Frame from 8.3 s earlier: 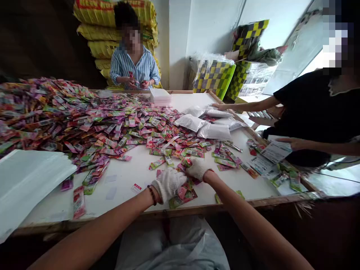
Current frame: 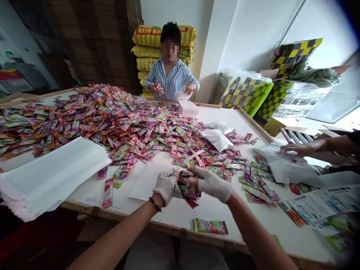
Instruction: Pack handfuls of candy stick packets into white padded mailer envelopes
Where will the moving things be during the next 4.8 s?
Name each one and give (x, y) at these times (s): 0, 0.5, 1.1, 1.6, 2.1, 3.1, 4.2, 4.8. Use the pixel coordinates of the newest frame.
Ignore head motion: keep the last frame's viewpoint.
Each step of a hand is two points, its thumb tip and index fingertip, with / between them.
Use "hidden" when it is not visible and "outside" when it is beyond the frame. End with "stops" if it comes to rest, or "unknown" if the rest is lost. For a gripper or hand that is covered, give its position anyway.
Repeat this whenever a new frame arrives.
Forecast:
white padded mailer envelope: (148, 181) (172, 176) (185, 154) (185, 207) (181, 212) (174, 219) (177, 202) (257, 147)
handful of candy stick packets: (188, 187) (193, 158) (186, 144) hidden hidden hidden hidden hidden
left hand: (182, 171)/(183, 176) (184, 152)/(179, 157) (176, 132)/(176, 133) (180, 223)/(173, 231) unknown
right hand: (190, 178)/(189, 173) (196, 162)/(197, 163) (204, 145)/(211, 149) outside outside outside/(239, 261) (189, 210)/(190, 202) (222, 162)/(223, 155)

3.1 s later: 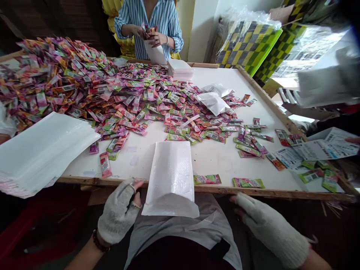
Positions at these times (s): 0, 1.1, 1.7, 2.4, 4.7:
white padded mailer envelope: (172, 178) (173, 163) (263, 91) stops
small pile of green and pink candy packets: hidden (188, 130) (188, 130) (201, 165) (216, 161)
left hand: (141, 192)/(145, 180) (170, 200)/(174, 181) (132, 119)/(124, 114) (161, 157)/(164, 151) (155, 144)/(150, 140)
right hand: (240, 211)/(229, 200) (186, 170)/(186, 164) (218, 123)/(218, 117) (213, 164)/(212, 146) (171, 146)/(171, 140)

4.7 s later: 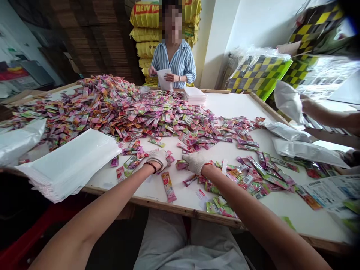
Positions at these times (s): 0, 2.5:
left hand: (169, 163)/(165, 158) (177, 159)/(179, 152)
right hand: (185, 166)/(185, 160) (260, 161)/(261, 164)

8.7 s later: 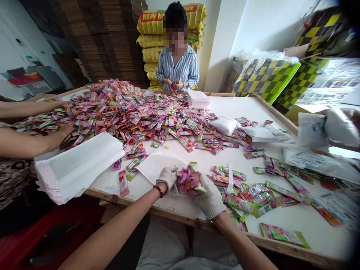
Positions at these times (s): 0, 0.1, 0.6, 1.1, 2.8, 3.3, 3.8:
white padded mailer envelope: (158, 166) (160, 166) (157, 164) (158, 160) hidden (191, 146) (193, 153)
handful of candy stick packets: hidden (184, 189) (180, 188) (186, 183) hidden (202, 126) (207, 166)

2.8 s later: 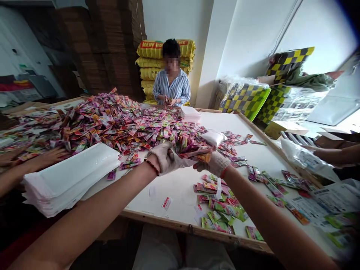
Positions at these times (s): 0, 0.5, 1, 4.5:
white padded mailer envelope: hidden (184, 155) (186, 160) (161, 218)
handful of candy stick packets: hidden (192, 138) (196, 171) hidden

